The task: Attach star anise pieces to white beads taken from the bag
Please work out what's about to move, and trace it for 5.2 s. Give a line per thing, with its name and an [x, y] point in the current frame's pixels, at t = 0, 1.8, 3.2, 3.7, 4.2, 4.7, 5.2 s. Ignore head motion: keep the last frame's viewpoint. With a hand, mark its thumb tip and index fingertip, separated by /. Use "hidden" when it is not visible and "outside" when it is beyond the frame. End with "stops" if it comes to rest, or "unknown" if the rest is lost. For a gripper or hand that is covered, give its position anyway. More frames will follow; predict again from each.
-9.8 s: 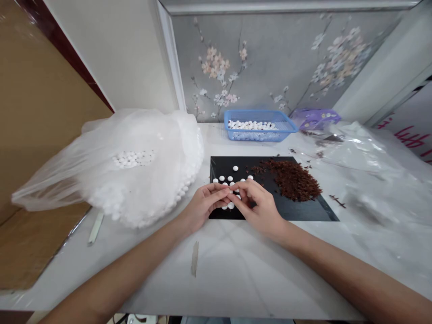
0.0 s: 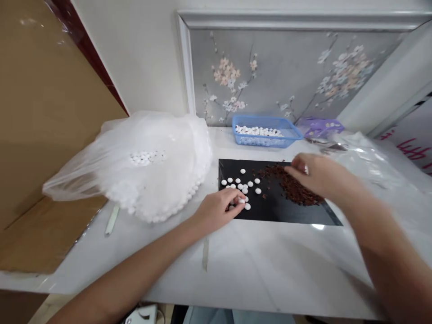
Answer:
white round bead: hidden hidden hidden hidden [260, 210] [252, 200] [251, 199]
small brown star anise piece: hidden hidden hidden [267, 175] [269, 178] [257, 195] [253, 196]
right hand: [288, 168]/[294, 170] [276, 184]/[274, 187] [277, 185]/[275, 186] [279, 183]/[268, 178] [275, 188]/[273, 178] [265, 200]/[265, 193] [259, 207]/[263, 194]

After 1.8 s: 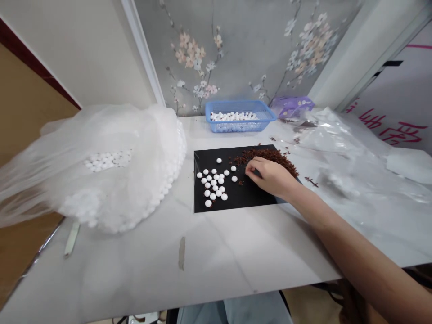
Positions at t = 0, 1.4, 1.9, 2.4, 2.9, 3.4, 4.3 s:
white round bead: hidden hidden hidden [231, 203] [223, 194] stops
small brown star anise piece: hidden hidden [239, 164] [238, 168] [226, 187] [223, 189] hidden
right hand: [251, 172]/[249, 175] [250, 173]/[247, 174] [250, 171]/[240, 167] [245, 177]/[241, 168] [235, 192]/[234, 185] [231, 200]/[231, 187] [228, 199]/[229, 189]

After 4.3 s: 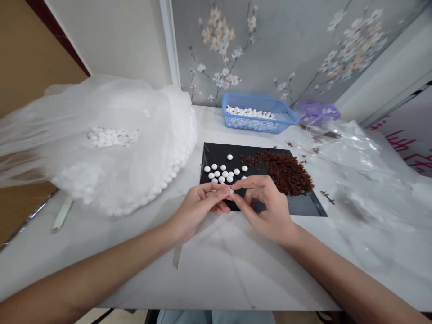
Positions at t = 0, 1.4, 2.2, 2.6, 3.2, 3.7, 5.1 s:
small brown star anise piece: hidden hidden hidden hidden hidden [269, 173] [249, 171]
left hand: [232, 190]/[233, 193] [232, 191]/[236, 187] [220, 175]/[222, 172] [137, 124]/[136, 124] [130, 147]/[124, 147] [120, 130]/[116, 126] [234, 194]/[236, 188]
right hand: [236, 199]/[241, 188] [247, 186]/[252, 175] [240, 189]/[238, 187] [268, 174]/[269, 169] [280, 175]/[277, 175] [275, 175]/[272, 175] [255, 174]/[255, 175]

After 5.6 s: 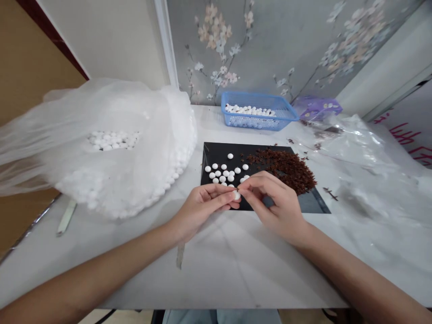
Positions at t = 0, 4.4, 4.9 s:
left hand: [237, 195]/[238, 195] [210, 187]/[210, 188] [211, 187]/[215, 182]

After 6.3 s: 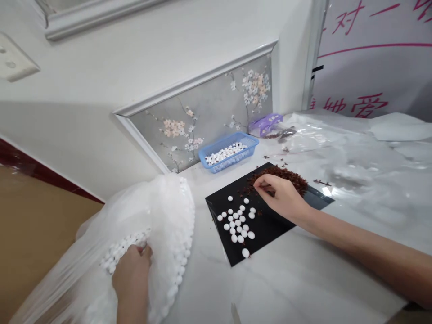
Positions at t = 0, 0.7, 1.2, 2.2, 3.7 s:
white round bead: hidden [251, 236] [242, 228] [243, 232] hidden
small brown star anise piece: [253, 185] [248, 198] [244, 221] hidden hidden
left hand: [147, 248]/[143, 253] [251, 238]/[244, 229] [241, 230]/[245, 233] [240, 230]/[242, 238] [223, 226]/[222, 220]
right hand: [259, 188]/[257, 189] [256, 200]/[257, 194] [253, 224]/[258, 221] [250, 237]/[258, 232] [276, 187]/[275, 186]

